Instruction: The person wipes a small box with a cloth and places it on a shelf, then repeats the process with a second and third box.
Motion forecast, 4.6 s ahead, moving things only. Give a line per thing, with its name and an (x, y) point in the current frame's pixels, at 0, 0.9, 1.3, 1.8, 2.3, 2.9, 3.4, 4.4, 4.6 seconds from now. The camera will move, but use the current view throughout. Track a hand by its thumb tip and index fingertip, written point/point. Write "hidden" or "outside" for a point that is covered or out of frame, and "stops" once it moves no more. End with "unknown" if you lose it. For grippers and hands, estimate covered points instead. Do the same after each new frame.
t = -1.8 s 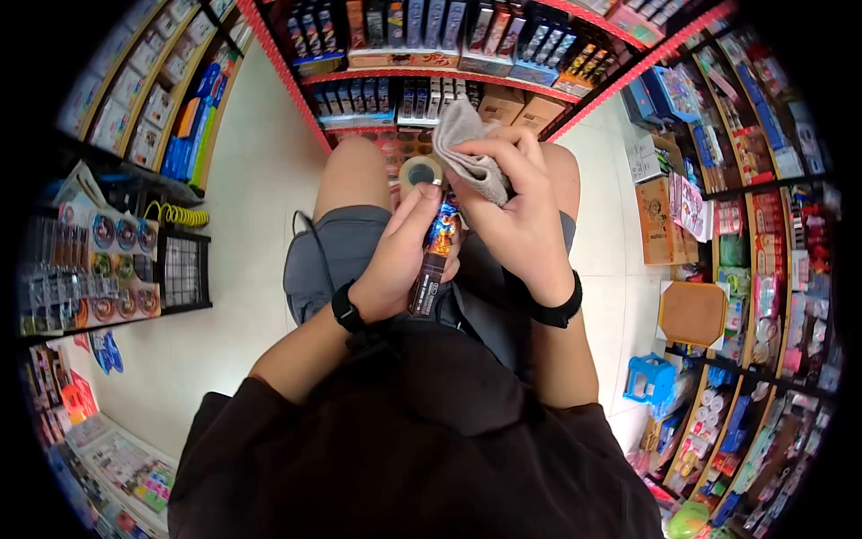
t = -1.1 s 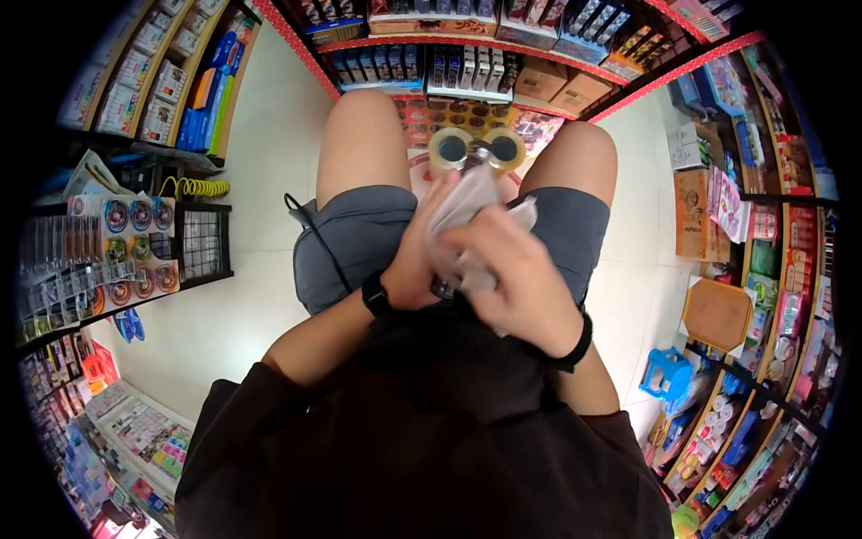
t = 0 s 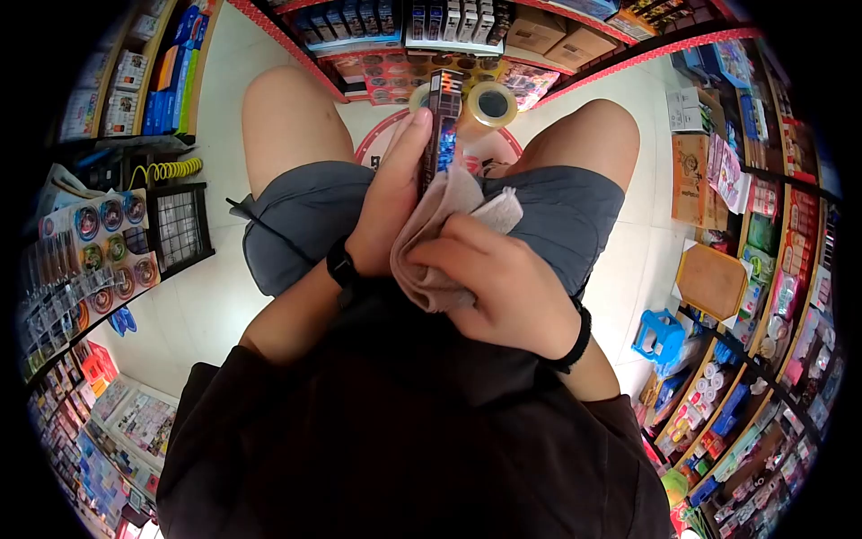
folded grey cloth: (439, 232) (443, 235) (496, 168) (510, 127) (455, 214) (502, 164) (468, 227) (499, 196) (564, 180)
slim black box with colorful artwork: (442, 151) (448, 150) (456, 199) (466, 198) (444, 141) (460, 204) (461, 151) (473, 193) (512, 211)
left hand: (419, 112)/(455, 118) (422, 111)/(456, 148) (458, 128)/(500, 140) (458, 138)/(478, 146) (423, 111)/(451, 114) (465, 127)/(484, 125) (439, 118)/(466, 100) (479, 147)/(495, 140) (514, 200)/(528, 175)
right hand: (459, 289)/(422, 255) (462, 296)/(421, 268) (495, 204)/(484, 168) (505, 165)/(508, 119) (455, 279)/(432, 249) (487, 204)/(488, 168) (463, 255)/(455, 223) (494, 222)/(493, 190) (563, 149)/(575, 131)

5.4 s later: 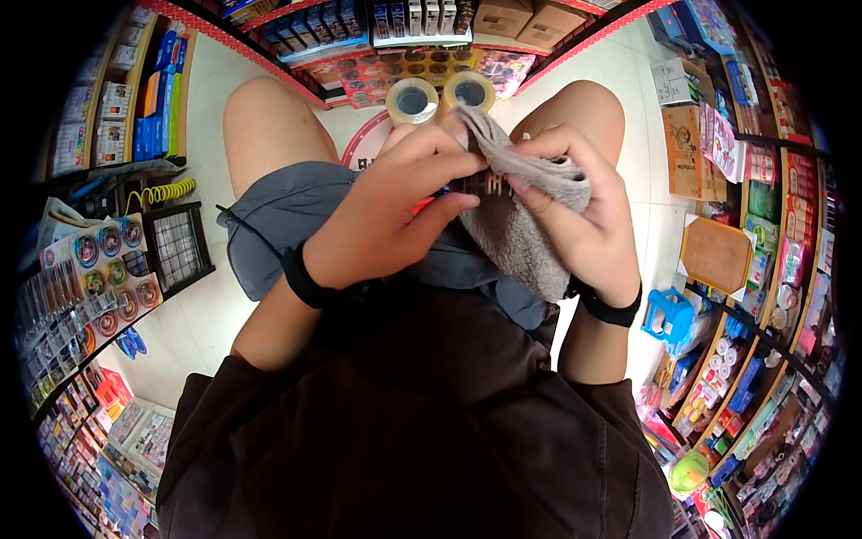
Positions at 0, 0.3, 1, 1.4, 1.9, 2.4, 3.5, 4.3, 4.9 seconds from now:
folded grey cloth: (525, 216) (523, 170) (509, 134) (577, 121) outside outside outside outside outside
slim black box with colorful artwork: (471, 186) (419, 119) (414, 79) (459, 37) hidden hidden hidden hidden hidden
left hand: (463, 206)/(480, 170) (359, 82)/(405, 44) (365, 33)/(360, 13) outside unknown
right hand: (517, 185)/(517, 160) (529, 142)/(534, 123) (546, 116)/(563, 111) (625, 84)/(625, 80) outside outside outside outside outside

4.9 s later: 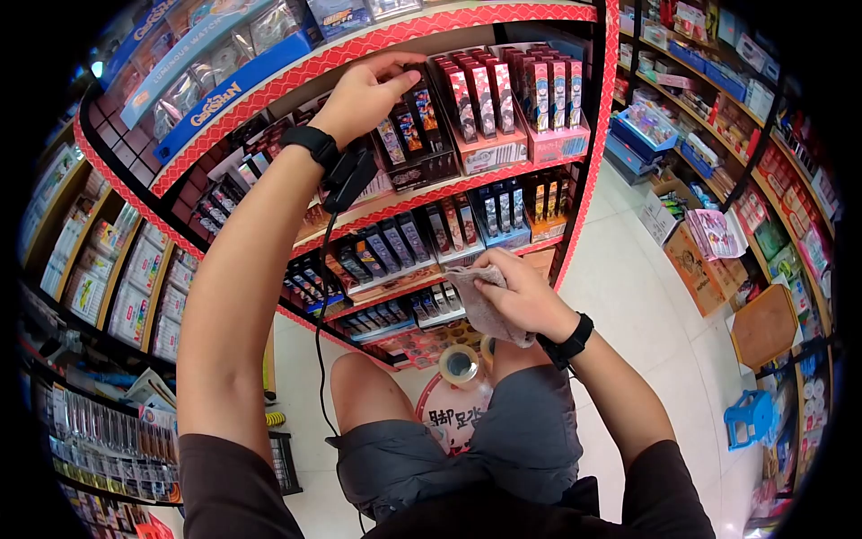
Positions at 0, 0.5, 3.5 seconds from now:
left hand: (417, 76)/(424, 62) (399, 99)/(403, 68) unknown

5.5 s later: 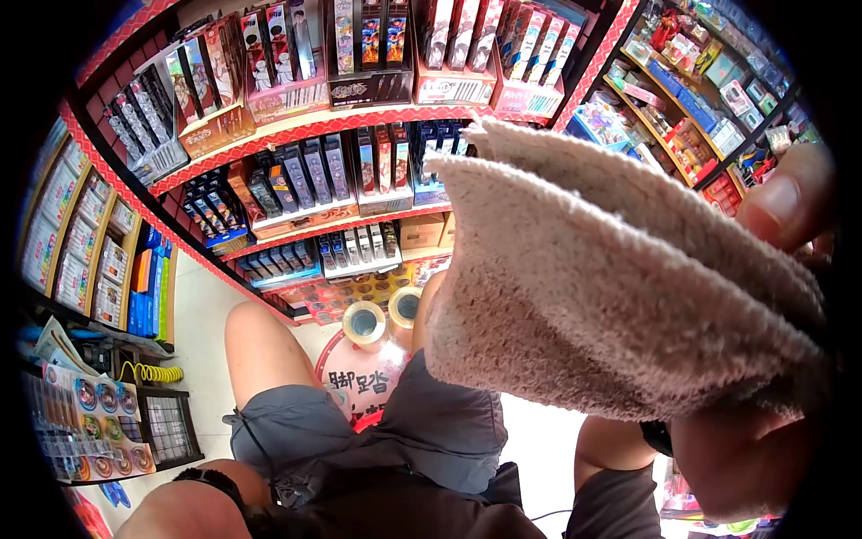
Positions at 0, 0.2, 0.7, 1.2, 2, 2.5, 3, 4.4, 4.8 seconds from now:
folded grey cloth: hidden (626, 273) (617, 275) (613, 283) (680, 301) (804, 412) (705, 364) (478, 365) (469, 313)

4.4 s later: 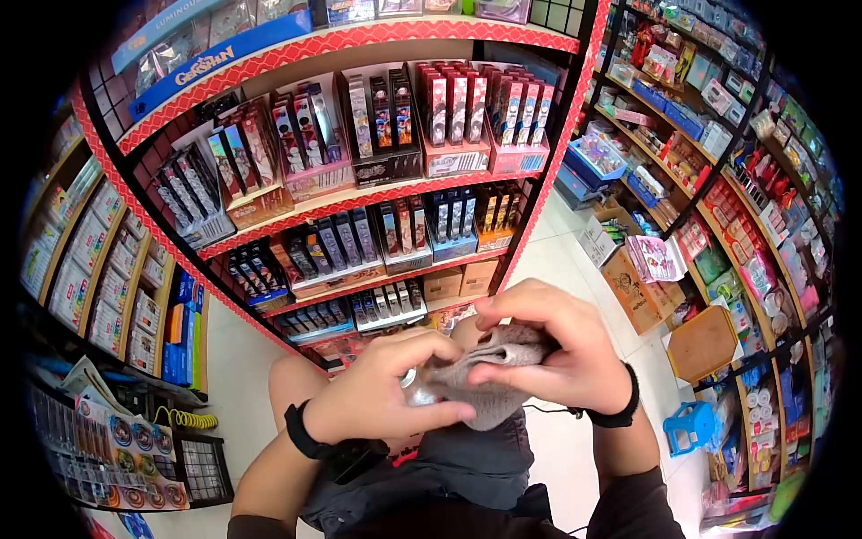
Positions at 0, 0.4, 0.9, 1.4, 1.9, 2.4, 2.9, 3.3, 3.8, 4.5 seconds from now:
folded grey cloth: (488, 377) (482, 345) (455, 197) (436, 193) (445, 189) (449, 395) (438, 394) (428, 418) (410, 455) (412, 448)
slim red box with anime artwork: (438, 110) (438, 110) (438, 110) (441, 111) (451, 120) (388, 417) (396, 430) (414, 431) (385, 410) (393, 423)
left hand: (458, 429)/(467, 329) (463, 361)/(468, 333) (441, 119)/(443, 101) (439, 82)/(431, 68) (427, 129)/(436, 87) (361, 374)/(367, 356) (380, 393)/(382, 376) (398, 394)/(397, 378) (346, 369)/(353, 355) (359, 379)/(367, 360)
right hand: (483, 380)/(485, 309) (490, 344)/(479, 292) (478, 197)/(475, 180) (465, 183)/(461, 168) (473, 187)/(468, 168) (444, 378)/(447, 357) (440, 360)/(439, 360) (416, 382)/(419, 379) (393, 441)/(397, 432) (396, 433)/(406, 420)

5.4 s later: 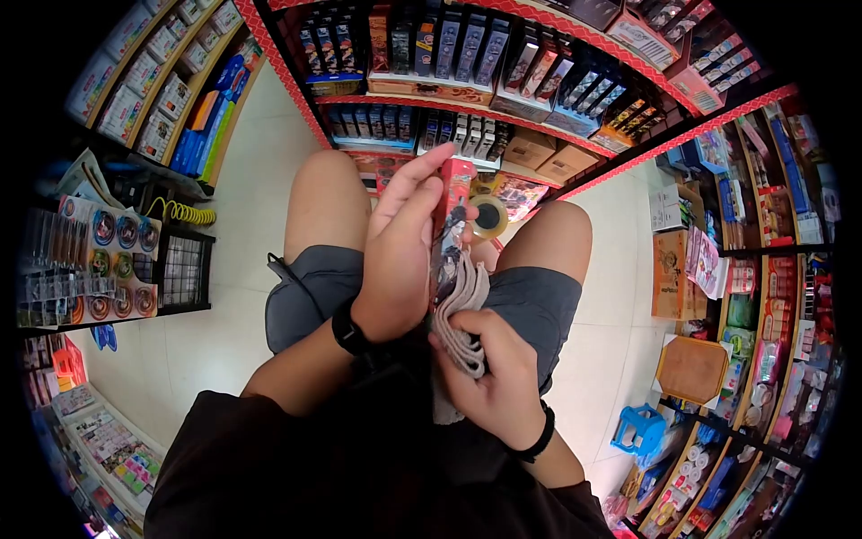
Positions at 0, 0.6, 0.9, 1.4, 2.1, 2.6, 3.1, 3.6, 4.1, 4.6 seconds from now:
folded grey cloth: (461, 323) (496, 279) (464, 316) (554, 284) (463, 326) (536, 282) (444, 318) (533, 286) (485, 325) (544, 337)
slim red box with anime artwork: (450, 240) (463, 250) (451, 237) (497, 288) (458, 223) (490, 296) (440, 221) (488, 290) (496, 261) (516, 305)
left hand: (434, 177)/(450, 149) (460, 199)/(470, 166) (441, 182)/(456, 154) (507, 258)/(521, 218) (443, 166)/(456, 132) (503, 254)/(518, 216) (431, 158)/(443, 138) (499, 255)/(519, 219) (488, 246)/(502, 223) (489, 320)/(501, 321)
right hand: (438, 345)/(453, 325) (472, 286)/(491, 263) (447, 347)/(457, 317) (540, 261)/(570, 251) (447, 320)/(466, 306) (538, 234)/(558, 230) (423, 340)/(442, 316) (533, 242)/(553, 245) (467, 319)/(491, 307) (536, 299)/(543, 291)

